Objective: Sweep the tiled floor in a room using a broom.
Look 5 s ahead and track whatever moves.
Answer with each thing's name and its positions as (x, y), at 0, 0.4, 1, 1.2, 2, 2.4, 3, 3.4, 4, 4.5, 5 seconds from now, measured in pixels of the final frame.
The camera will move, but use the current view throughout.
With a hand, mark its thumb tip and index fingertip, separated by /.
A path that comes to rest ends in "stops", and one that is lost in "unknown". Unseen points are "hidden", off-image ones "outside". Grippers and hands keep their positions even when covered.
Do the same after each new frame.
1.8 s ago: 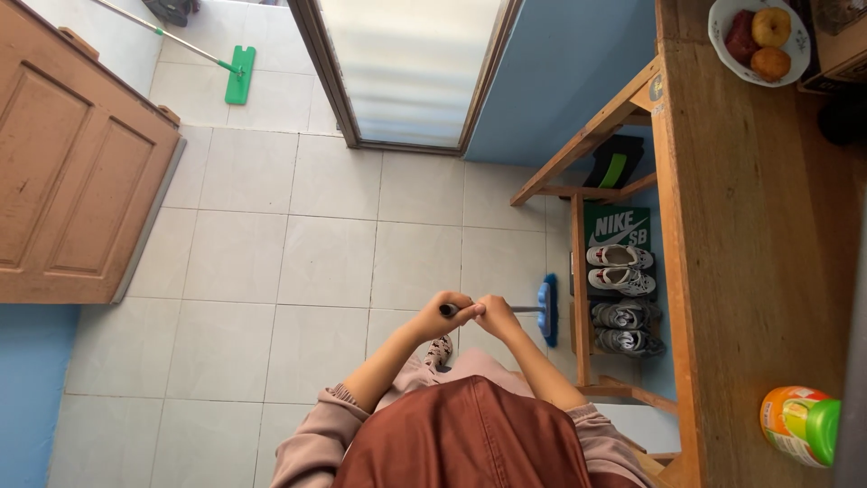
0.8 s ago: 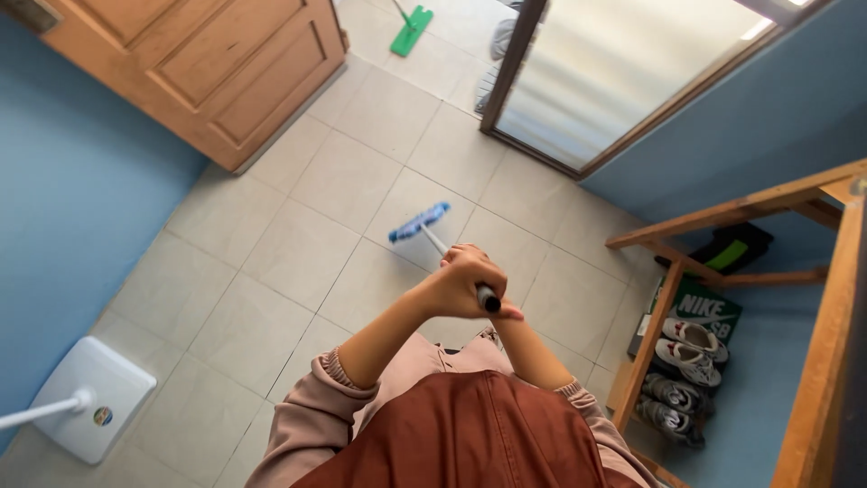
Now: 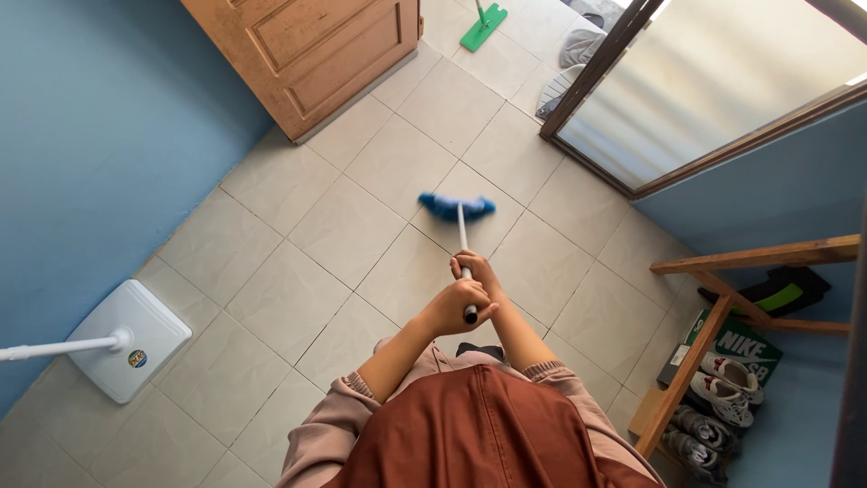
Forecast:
broom with blue bristles and grey handle: (463, 236) (403, 264) (432, 239) (444, 206) (373, 282) (412, 202) (233, 293) (195, 314) (252, 199) (104, 275) (211, 167)
left hand: (495, 310)/(471, 315) (476, 298)/(443, 298) (473, 282)/(457, 294) (449, 252)/(437, 268) (446, 239)/(429, 263) (428, 238)/(421, 256) (254, 242)/(252, 284) (245, 276)/(238, 306) (218, 247)/(217, 276) (178, 199)/(178, 231) (189, 178)/(193, 208)
right hand: (450, 260)/(455, 267) (428, 274)/(429, 274) (428, 269)/(437, 268) (432, 247)/(429, 238) (403, 229)/(405, 253) (409, 242)/(420, 241) (269, 280)/(271, 286) (246, 301)/(244, 299) (260, 243)/(271, 238) (165, 264)/(164, 252) (245, 209)/(250, 206)

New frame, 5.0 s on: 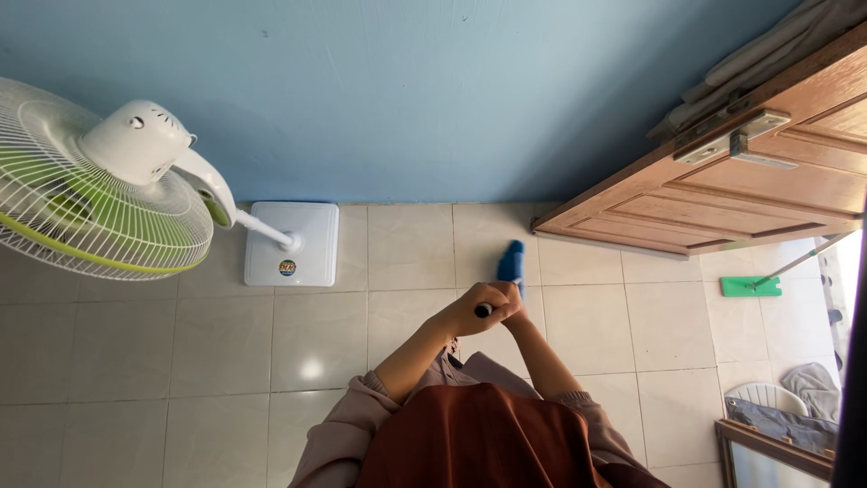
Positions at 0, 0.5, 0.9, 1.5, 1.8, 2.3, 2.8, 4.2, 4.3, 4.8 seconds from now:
broom with blue bristles and grey handle: (509, 274) (403, 266) (417, 252) (516, 251) (543, 285) (579, 287) (554, 313) (570, 301) (589, 309) (665, 345)
left hand: (516, 308)/(489, 320) (503, 267)/(462, 285) (521, 309)/(489, 318) (548, 331)/(524, 330) (541, 327)/(517, 325) (590, 351)/(557, 331) (522, 350)/(507, 337) (596, 331)/(576, 316) (589, 337)/(571, 323) (605, 359)/(594, 341)
right hand: (481, 296)/(486, 297) (427, 282)/(433, 280) (434, 271)/(443, 266) (507, 266)/(511, 272) (514, 285)/(513, 305) (520, 234)/(508, 244) (511, 304)/(508, 319) (533, 303)/(538, 307) (547, 303)/(553, 308) (600, 320)/(597, 332)

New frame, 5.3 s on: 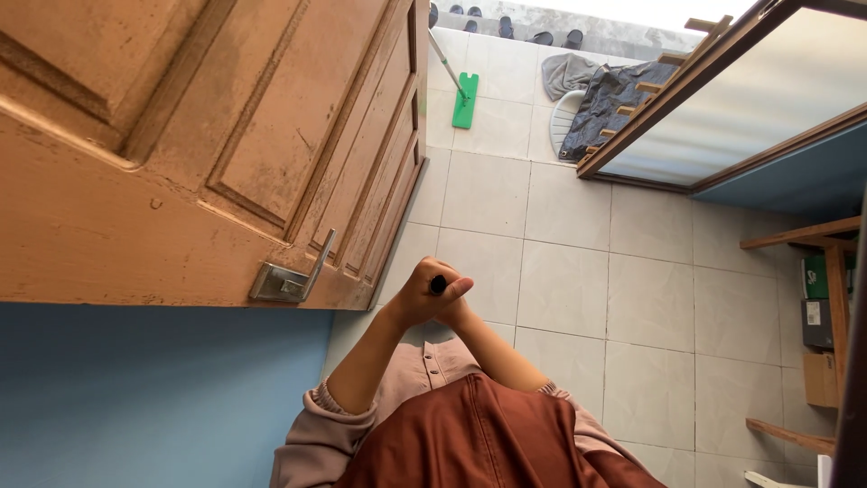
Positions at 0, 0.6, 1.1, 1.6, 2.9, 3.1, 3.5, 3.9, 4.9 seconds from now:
broom with blue bristles and grey handle: (438, 283) (468, 204) (510, 303) (519, 234) (504, 210) (507, 190) (491, 223) (445, 239) (474, 185)
left hand: (471, 283)/(437, 294) (490, 263)/(471, 267) (571, 228)/(527, 234) (563, 285)/(533, 284) (533, 269)/(516, 272) (518, 274)/(501, 277) (532, 211)/(505, 218) (513, 233)/(489, 245) (504, 247)/(486, 252)
right hand: (423, 287)/(431, 286) (452, 236)/(457, 237) (510, 243)/(511, 246) (511, 248)/(516, 248) (488, 229)/(498, 239) (480, 233)/(489, 236) (470, 229)/(474, 235) (456, 241)/(459, 247) (459, 218)/(470, 224)

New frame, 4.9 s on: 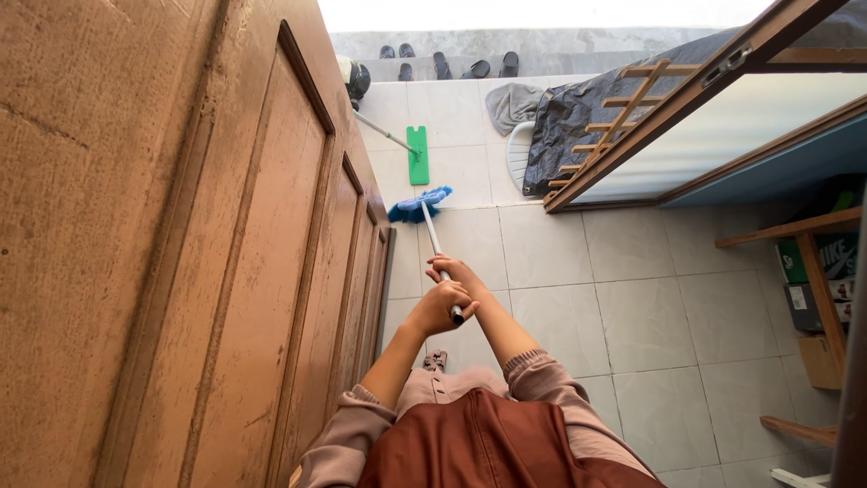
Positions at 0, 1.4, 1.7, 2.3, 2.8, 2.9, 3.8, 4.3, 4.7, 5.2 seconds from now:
broom with blue bristles and grey handle: (433, 239) outside (605, 426) (727, 472) outside outside (673, 366) (762, 426) (702, 345) (811, 377)
left hand: (475, 305)/(459, 313) outside outside outside outside outside outside/(737, 481) (755, 418)/(729, 417) (795, 435)/(752, 425) outside/(815, 392)
right hand: (426, 271)/(438, 274) (586, 469)/(587, 483) (588, 428)/(578, 435) (655, 450)/(661, 459) outside outside (653, 385)/(650, 392) (683, 392)/(679, 396) (685, 353)/(688, 352) (732, 360)/(730, 362)

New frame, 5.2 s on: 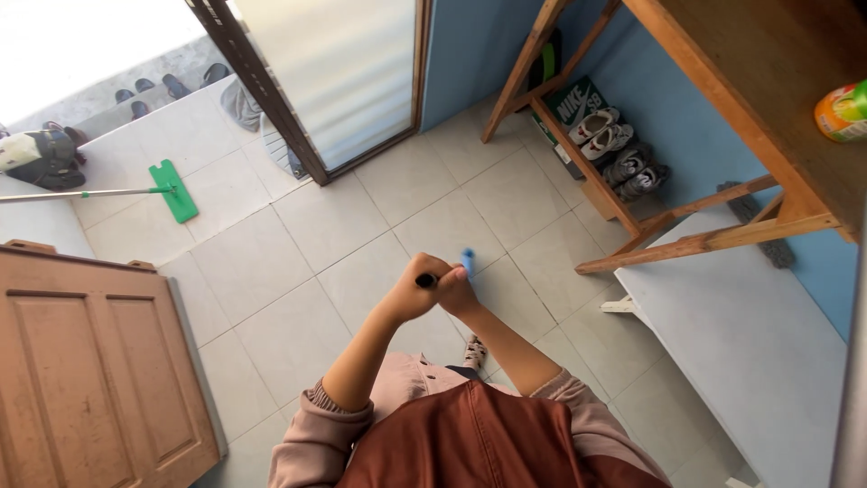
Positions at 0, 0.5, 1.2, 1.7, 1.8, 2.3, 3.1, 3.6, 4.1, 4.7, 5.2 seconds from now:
broom with blue bristles and grey handle: (465, 267) (529, 300) (561, 320) (502, 266) (479, 263) (374, 268) (332, 253) (400, 202) (402, 183) (390, 120) (379, 133)
left hand: (464, 272)/(437, 289) (542, 270)/(530, 290) (518, 270)/(504, 293) (489, 293)/(474, 311) (483, 293)/(470, 315) (473, 312)/(465, 325) (439, 267)/(429, 283) (390, 221)/(383, 244) (426, 206)/(417, 228) (407, 139)/(394, 165) (416, 139)/(416, 159)
right hand: (427, 278)/(431, 279) (510, 295)/(516, 304) (500, 289)/(496, 297) (455, 289)/(467, 290) (441, 291)/(454, 291) (392, 292)/(404, 295) (363, 273)/(376, 273) (381, 240)/(387, 239) (394, 225)/(407, 223) (374, 167)/(386, 172) (381, 178)/(393, 178)

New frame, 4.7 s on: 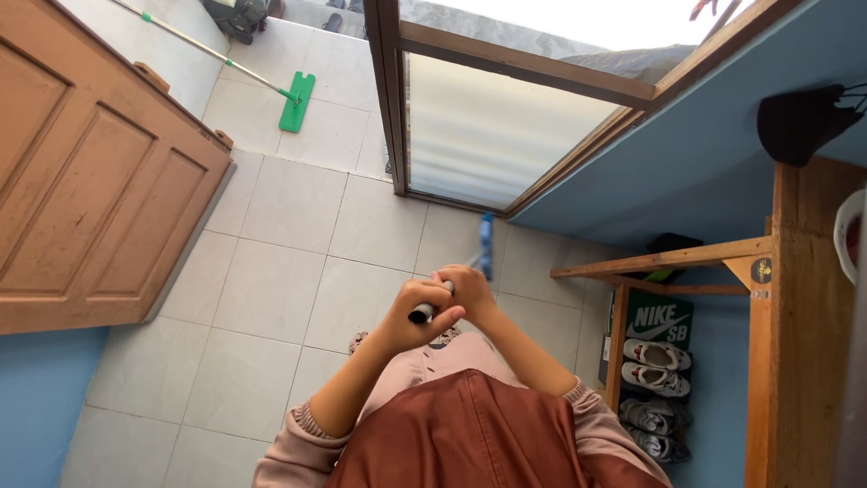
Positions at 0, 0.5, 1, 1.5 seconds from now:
broom with blue bristles and grey handle: (473, 263) (463, 249) (377, 237) (367, 275)
left hand: (462, 312)/(434, 318) (479, 299)/(465, 313) (456, 312)/(440, 322) (382, 260)/(358, 287)
right hand: (432, 277)/(439, 286) (437, 274)/(447, 281) (385, 270)/(396, 270) (367, 293)/(369, 285)

